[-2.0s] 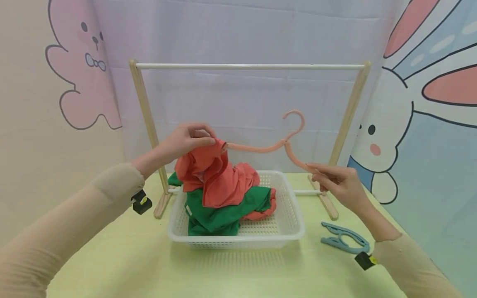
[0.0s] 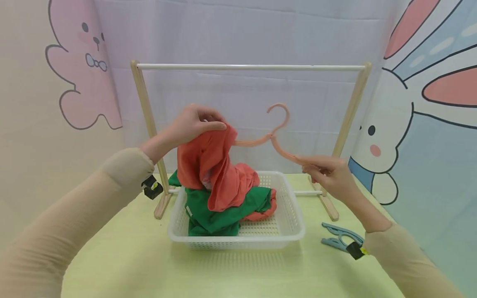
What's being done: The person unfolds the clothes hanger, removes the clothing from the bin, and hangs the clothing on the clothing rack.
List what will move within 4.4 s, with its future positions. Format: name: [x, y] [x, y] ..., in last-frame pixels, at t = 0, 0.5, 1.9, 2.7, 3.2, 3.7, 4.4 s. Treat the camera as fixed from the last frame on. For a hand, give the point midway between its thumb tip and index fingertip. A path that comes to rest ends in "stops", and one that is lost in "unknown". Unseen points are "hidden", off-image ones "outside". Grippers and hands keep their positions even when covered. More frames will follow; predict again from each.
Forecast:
pink plastic clothes hanger: [271, 136] [282, 119] [297, 116] [283, 127] [285, 121] [279, 127] [263, 141]
coral red printed T-shirt: [216, 166] [214, 159] [222, 154] [221, 160] [218, 157] [220, 164] [217, 163]
left hand: [225, 127] [215, 117] [193, 114] [196, 114] [195, 113] [207, 126] [213, 120]
right hand: [301, 164] [308, 153] [318, 153] [309, 159] [309, 155] [305, 158] [293, 165]

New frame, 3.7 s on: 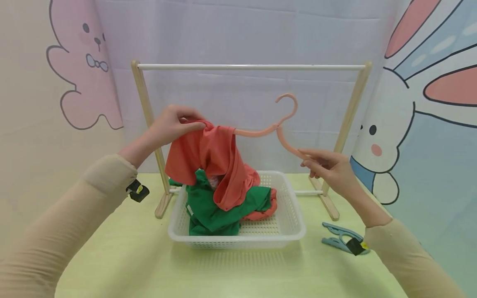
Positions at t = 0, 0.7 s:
pink plastic clothes hanger: [277, 127] [261, 140]
right hand: [303, 158] [291, 165]

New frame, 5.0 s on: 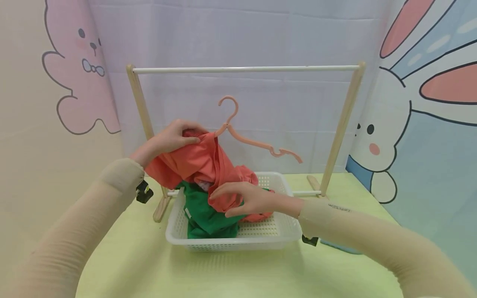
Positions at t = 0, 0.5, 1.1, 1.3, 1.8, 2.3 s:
pink plastic clothes hanger: [227, 125] [224, 127] [222, 125] [221, 124] [218, 119] [217, 121]
right hand: [217, 208] [221, 207] [232, 201] [237, 199] [250, 200] [256, 189]

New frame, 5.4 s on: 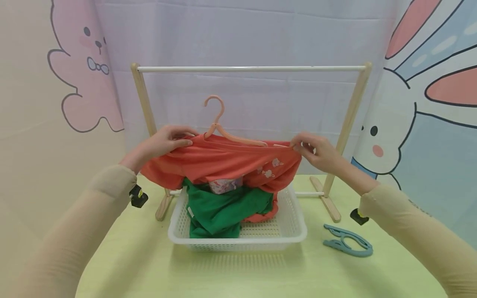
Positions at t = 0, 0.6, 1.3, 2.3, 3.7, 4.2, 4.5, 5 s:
pink plastic clothes hanger: [215, 125] [223, 126] [231, 127] [225, 116] [228, 112] [236, 108] [243, 101] [245, 101]
coral red printed T-shirt: [224, 164] [227, 165] [232, 166] [232, 166] [232, 163] [235, 161] [241, 155] [242, 155]
left hand: [194, 139] [201, 138] [209, 138] [205, 131] [206, 128] [192, 126] [180, 127] [168, 122]
right hand: [291, 148] [283, 141] [263, 128] [259, 132] [269, 128] [278, 125] [285, 119] [287, 118]

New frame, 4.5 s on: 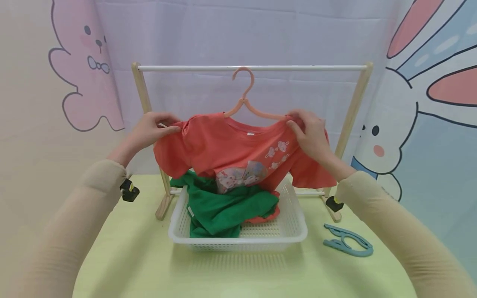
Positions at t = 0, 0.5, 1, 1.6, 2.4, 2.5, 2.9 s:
pink plastic clothes hanger: [244, 100] [246, 100] [252, 93] [245, 101] [224, 90] [223, 87] [225, 80]
left hand: [181, 126] [168, 121] [169, 124] [200, 124] [183, 116] [182, 114] [187, 112]
right hand: [286, 119] [288, 117] [294, 114] [287, 117] [319, 117] [323, 111] [327, 93]

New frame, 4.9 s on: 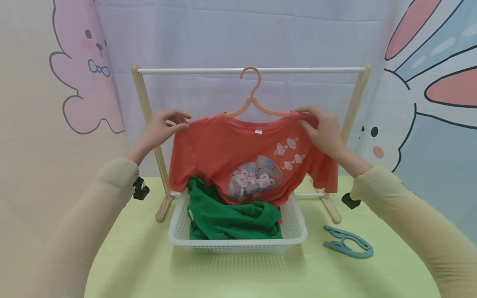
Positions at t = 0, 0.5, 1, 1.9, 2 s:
pink plastic clothes hanger: [251, 99] [256, 96] [256, 95] [261, 85] [260, 87]
coral red printed T-shirt: [252, 160] [255, 158] [256, 157] [261, 153] [260, 154]
left hand: [188, 122] [151, 107] [143, 112] stops
right hand: [295, 116] [299, 113] [300, 111] [303, 101] [302, 102]

